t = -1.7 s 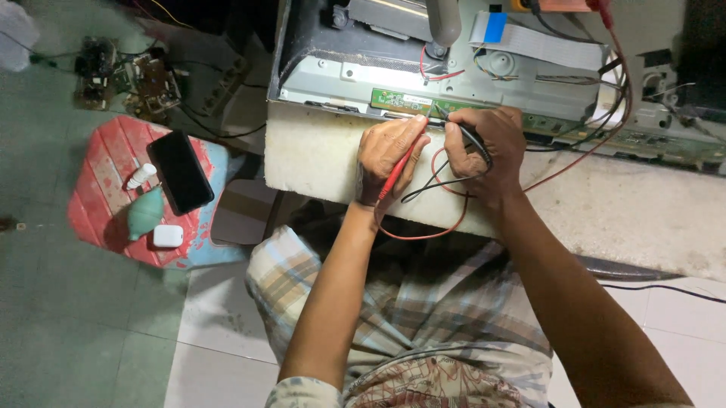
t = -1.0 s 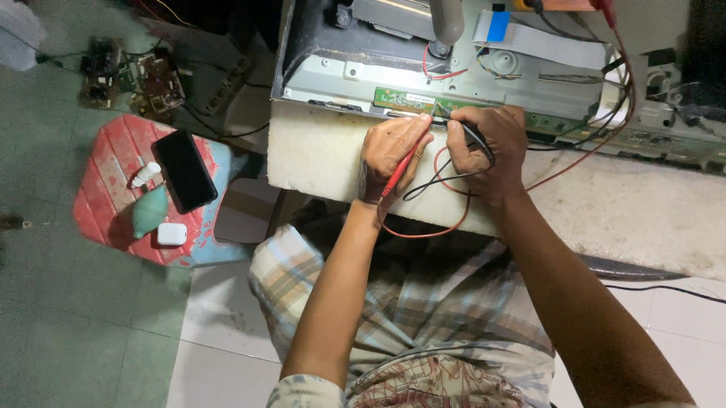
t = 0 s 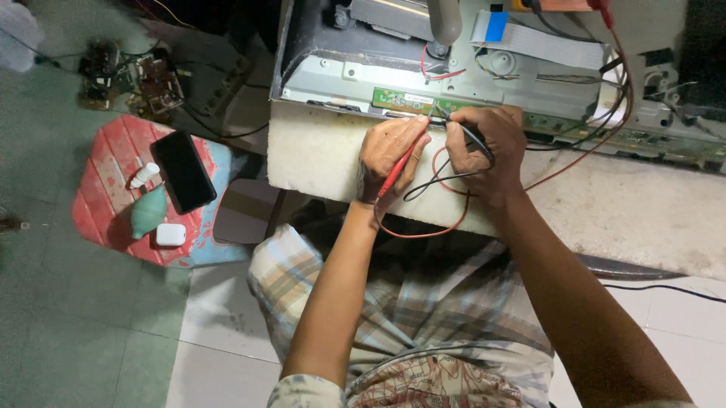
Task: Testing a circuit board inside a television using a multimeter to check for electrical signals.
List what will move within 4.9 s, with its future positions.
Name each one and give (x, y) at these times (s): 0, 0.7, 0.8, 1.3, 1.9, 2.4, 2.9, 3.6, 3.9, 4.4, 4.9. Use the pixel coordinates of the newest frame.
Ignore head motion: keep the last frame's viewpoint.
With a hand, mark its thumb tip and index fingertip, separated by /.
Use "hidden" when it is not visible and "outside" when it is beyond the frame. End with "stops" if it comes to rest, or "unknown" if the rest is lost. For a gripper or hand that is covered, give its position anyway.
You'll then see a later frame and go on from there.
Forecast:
right hand: (452, 121)/(451, 118) (451, 124)/(452, 120) (451, 124)/(453, 120) (453, 122)/(456, 120) (453, 122)/(455, 119) (455, 120)/(454, 119) (455, 120)/(454, 118) (451, 127)/(450, 120) (442, 131)/(438, 121) stops

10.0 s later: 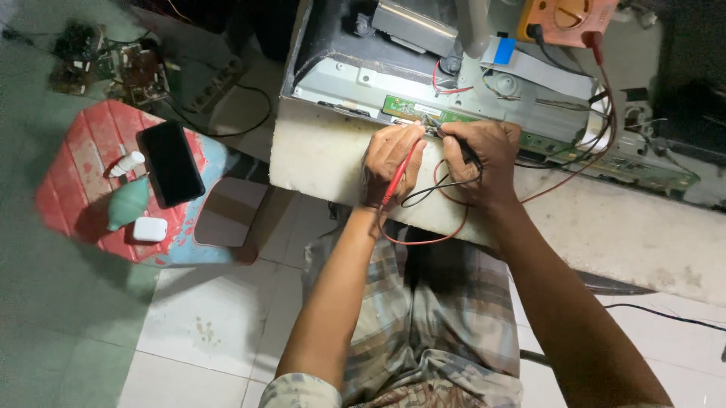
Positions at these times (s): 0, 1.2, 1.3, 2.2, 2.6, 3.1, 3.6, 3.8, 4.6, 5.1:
black multimeter probe: (462, 144) (461, 146) (461, 146) (461, 144) (462, 145) (460, 147) (457, 141) (451, 142) stops
right hand: (446, 138)/(442, 127) (447, 140)/(443, 128) (447, 140)/(443, 127) (446, 139)/(442, 127) (446, 138)/(442, 127) (447, 139)/(442, 128) (435, 134)/(435, 128) (430, 135)/(431, 128) stops

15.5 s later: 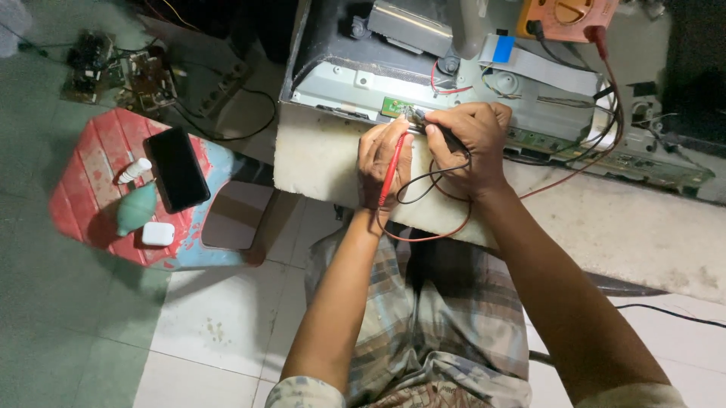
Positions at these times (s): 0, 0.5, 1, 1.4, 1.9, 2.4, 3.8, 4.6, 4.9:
black multimeter probe: (448, 136) (448, 136) (448, 136) (447, 137) (447, 138) (446, 138) (436, 145) stops

